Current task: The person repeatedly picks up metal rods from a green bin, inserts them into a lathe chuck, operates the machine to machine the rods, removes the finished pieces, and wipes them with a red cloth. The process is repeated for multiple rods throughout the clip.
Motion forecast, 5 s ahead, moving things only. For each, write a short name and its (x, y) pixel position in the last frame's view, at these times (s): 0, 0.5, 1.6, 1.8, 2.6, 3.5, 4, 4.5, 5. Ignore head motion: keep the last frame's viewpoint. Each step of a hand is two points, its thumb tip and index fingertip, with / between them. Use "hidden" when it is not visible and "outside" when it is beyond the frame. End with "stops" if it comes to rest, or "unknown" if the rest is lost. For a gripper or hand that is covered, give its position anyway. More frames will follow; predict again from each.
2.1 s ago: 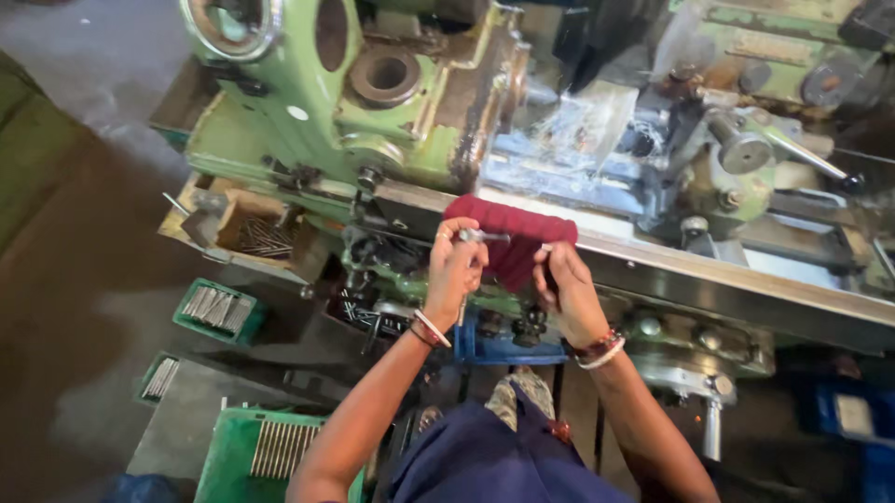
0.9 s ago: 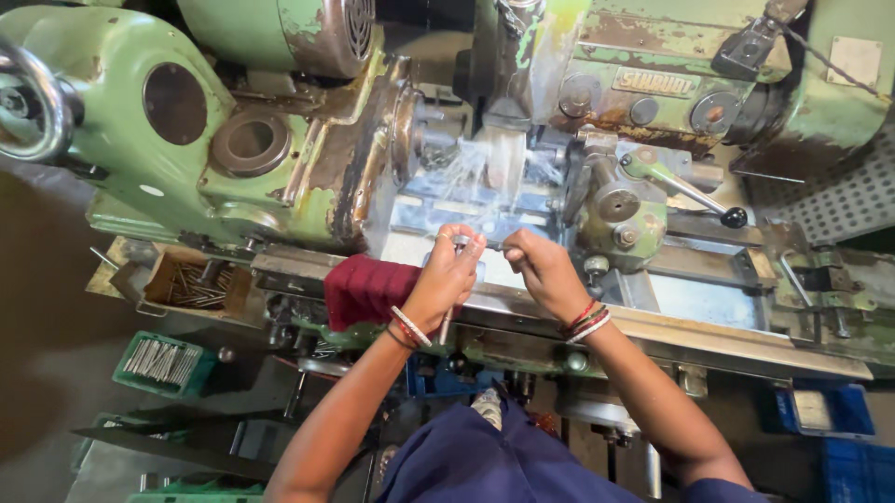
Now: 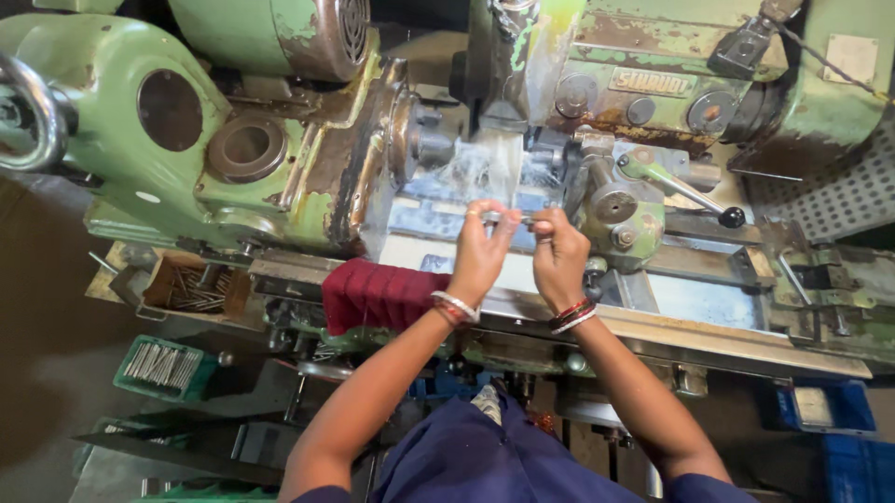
steel rod: (489, 238) hidden (496, 213) stops
small metal drive dog clamp: (495, 217) (531, 211) (458, 202) stops
small metal key wrench: (531, 221) (560, 219) hidden hidden hidden hidden hidden hidden hidden
left hand: (517, 213)/(503, 210) (556, 210)/(532, 202) (474, 190)/(477, 190) (472, 182)/(473, 183) (471, 191)/(474, 189) (473, 190)/(477, 186) stops
right hand: (542, 217)/(537, 224) (582, 216)/(563, 230) (742, 199)/(734, 218) (720, 214)/(721, 222) (689, 225)/(704, 229) stops

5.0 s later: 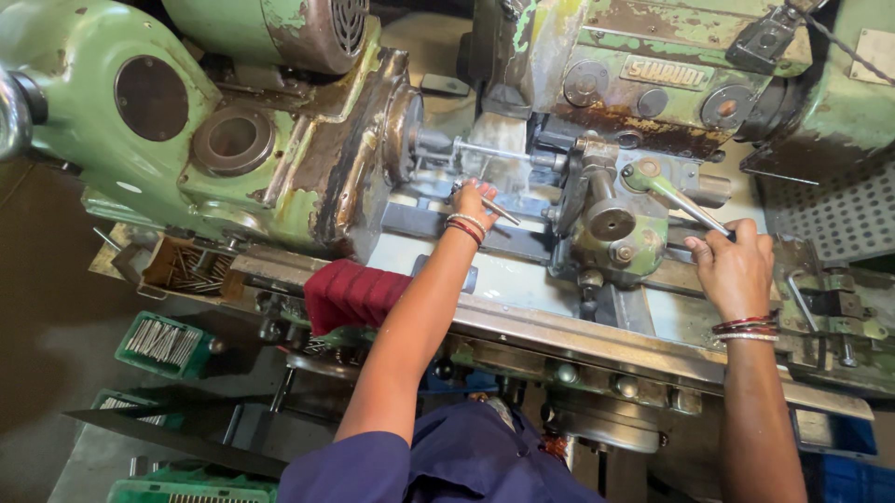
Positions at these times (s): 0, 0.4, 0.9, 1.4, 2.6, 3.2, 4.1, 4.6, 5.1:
steel rod: (491, 205) (495, 196) (489, 170) (481, 185) (493, 149) stops
steel rod: (494, 151) (494, 151) (497, 151) (483, 193) (491, 171) (491, 174) hidden hidden hidden
small metal drive dog clamp: (456, 190) (459, 179) (449, 167) (448, 170) (457, 149) (459, 147) (456, 140) hidden hidden
small metal drive dog clamp: (457, 145) (457, 145) (461, 144) hidden (450, 168) (451, 171) (445, 160) (529, 192) (276, 290)
left hand: (469, 180)/(478, 177) (477, 173)/(482, 172) (481, 143)/(475, 152) (472, 152)/(468, 160) (462, 146)/(464, 141) (462, 145)/(465, 140) (463, 143)/(467, 150) (522, 199)/(526, 182) (285, 296)/(282, 265)
right hand: (688, 243)/(704, 250) (686, 244)/(703, 249) (691, 242)/(707, 248) (681, 247)/(694, 249) (672, 255)/(686, 259) (679, 249)/(695, 255) (818, 344)/(794, 349) (763, 482)/(755, 484) (779, 414)/(761, 415)

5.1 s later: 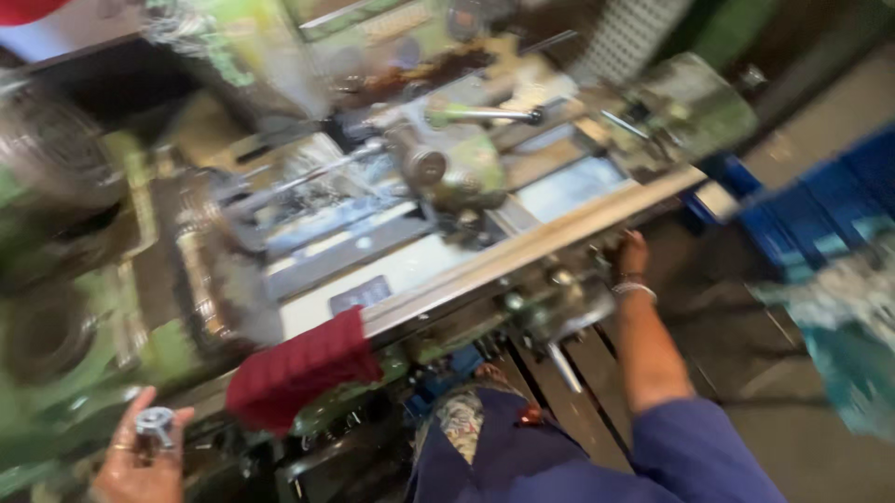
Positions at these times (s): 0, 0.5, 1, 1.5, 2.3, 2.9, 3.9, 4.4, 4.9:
small metal drive dog clamp: (155, 425) (276, 434) outside outside outside outside outside outside outside
small metal key wrench: hidden hidden (216, 495) outside outside outside outside outside outside
left hand: (180, 421)/(156, 397) (282, 428)/(270, 424) outside outside outside outside outside outside outside
right hand: (650, 215)/(640, 224) (400, 376)/(393, 383) (217, 480)/(229, 496) outside outside outside outside outside outside

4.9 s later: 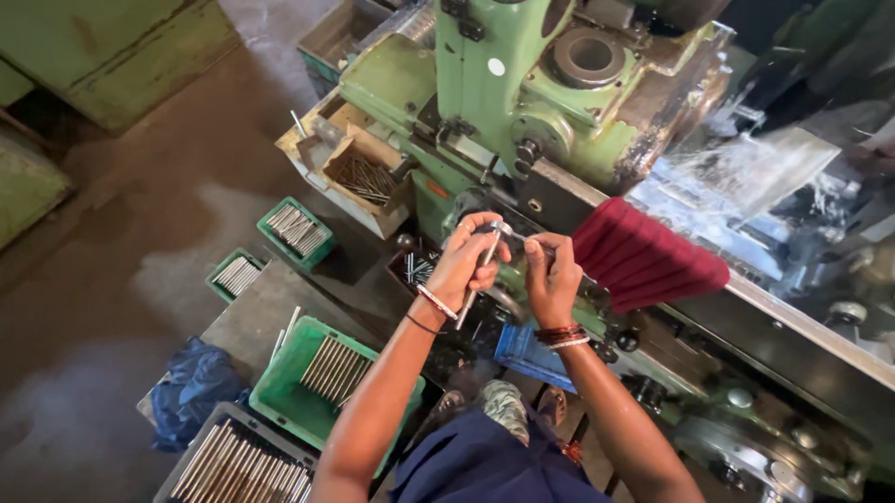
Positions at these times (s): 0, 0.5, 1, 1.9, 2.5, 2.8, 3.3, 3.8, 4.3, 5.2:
steel rod: (477, 279) (493, 278) (493, 278) (493, 278) (502, 297) (515, 297) (611, 285) (701, 273) (786, 262) (731, 221)
small metal drive dog clamp: (501, 229) (516, 234) (528, 240) (509, 230) (530, 247) (543, 246) (623, 262) (719, 272) (804, 207) (705, 194)
small metal key wrench: (529, 242) (549, 252) (558, 253) (571, 257) (569, 265) (579, 260) (664, 279) (761, 290) hidden hidden
left hand: (492, 235)/(497, 221) (507, 238)/(510, 222) (516, 246)/(516, 227) (510, 238)/(509, 222) (541, 246)/(535, 250) (560, 245)/(547, 243) (656, 265)/(630, 260) (752, 275)/(719, 271) (833, 206)/(818, 211) (728, 191)/(730, 195)
right hand: (531, 241)/(536, 241) (543, 251)/(553, 246) (574, 257)/(559, 252) (588, 259)/(569, 269) (574, 273)/(577, 264) (581, 265)/(588, 262) (671, 280)/(673, 281) (778, 286)/(765, 292) outside outside

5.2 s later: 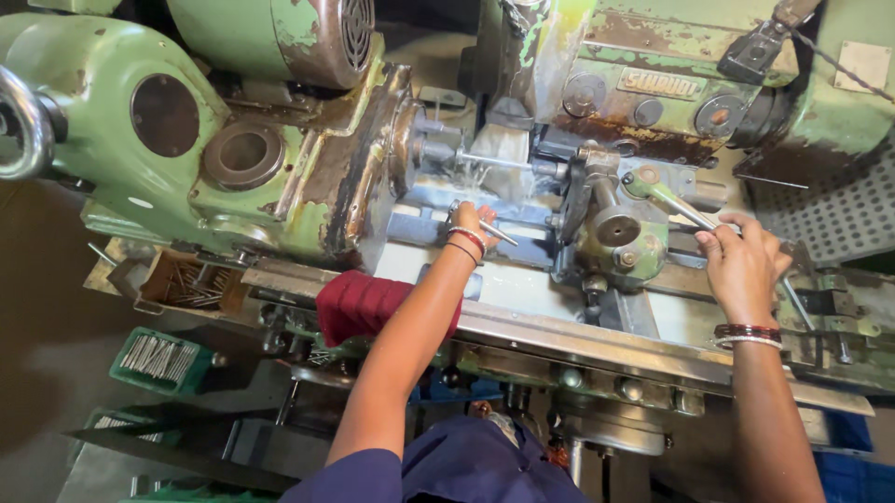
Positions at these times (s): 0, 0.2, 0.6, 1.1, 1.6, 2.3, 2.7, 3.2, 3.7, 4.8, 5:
steel rod: (495, 161) (495, 161) (495, 161) (495, 161) (495, 161) (495, 161) (495, 161) (495, 161) (499, 166) (486, 189) (489, 190)
steel rod: (487, 226) (486, 222) (489, 221) (489, 221) (489, 221) (487, 220) (488, 221) (493, 215) (492, 179) (488, 169) (494, 169)
small metal drive dog clamp: (460, 155) (460, 155) (460, 155) (460, 155) (460, 155) (460, 155) (460, 155) (460, 155) (465, 159) (450, 187) (453, 192)
small metal drive dog clamp: (454, 211) (453, 206) (455, 206) (456, 205) (456, 206) (455, 205) (455, 205) (463, 195) (456, 171) (462, 160) (463, 163)
left hand: (470, 203)/(477, 202) (468, 200)/(477, 199) (473, 197)/(479, 197) (473, 199)/(478, 196) (475, 198)/(483, 198) (472, 198)/(477, 195) (472, 199)/(476, 195) (480, 189)/(484, 188) (479, 153)/(475, 156) (466, 162)/(464, 159) (465, 161)/(467, 159)
right hand: (700, 237)/(709, 241) (692, 241)/(702, 248) (687, 242)/(700, 247) (689, 243)/(702, 248) (688, 246)/(703, 251) (686, 246)/(700, 251) (687, 246)/(701, 250) (688, 246)/(701, 249) (678, 255)/(690, 253) (693, 236)/(703, 242) (685, 245)/(701, 250)

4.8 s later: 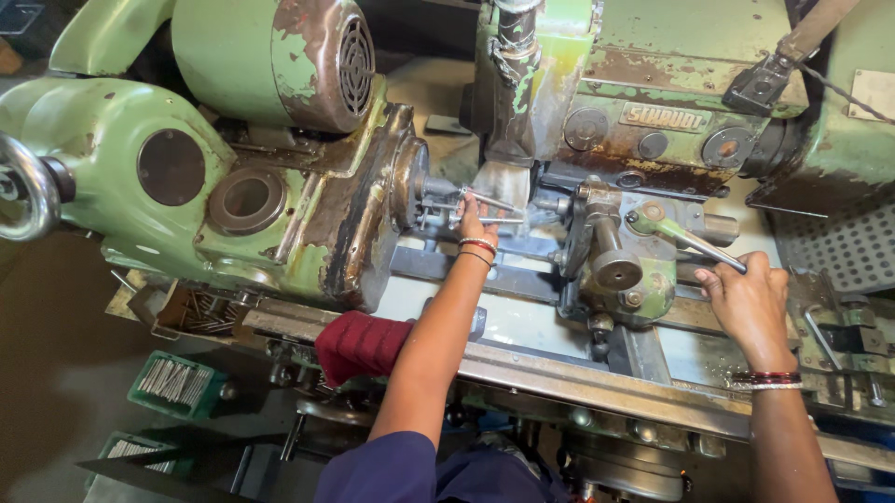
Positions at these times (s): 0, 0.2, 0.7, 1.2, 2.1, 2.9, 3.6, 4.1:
steel rod: (488, 221) (492, 222) (495, 214) (495, 217) (507, 264) (339, 312) (227, 418) (327, 407)
small metal drive dog clamp: (453, 219) (455, 224) (459, 219) (461, 220) (510, 225) (310, 268) hidden hidden
tailstock lever with black knob: (696, 243) (694, 249) (689, 251) (697, 248) (703, 266) stops
left hand: (468, 195)/(467, 191) (467, 194)/(469, 191) (469, 188)/(473, 184) (468, 189)/(472, 184) (515, 230)/(520, 219) (289, 267)/(316, 267) (184, 381)/(187, 394) (273, 369)/(287, 391)
right hand: (699, 275)/(710, 281) (690, 284)/(707, 289) (680, 296)/(700, 298) (695, 288)/(715, 288) outside (690, 457)/(703, 460) (515, 418)/(520, 396) (456, 465)/(466, 463)

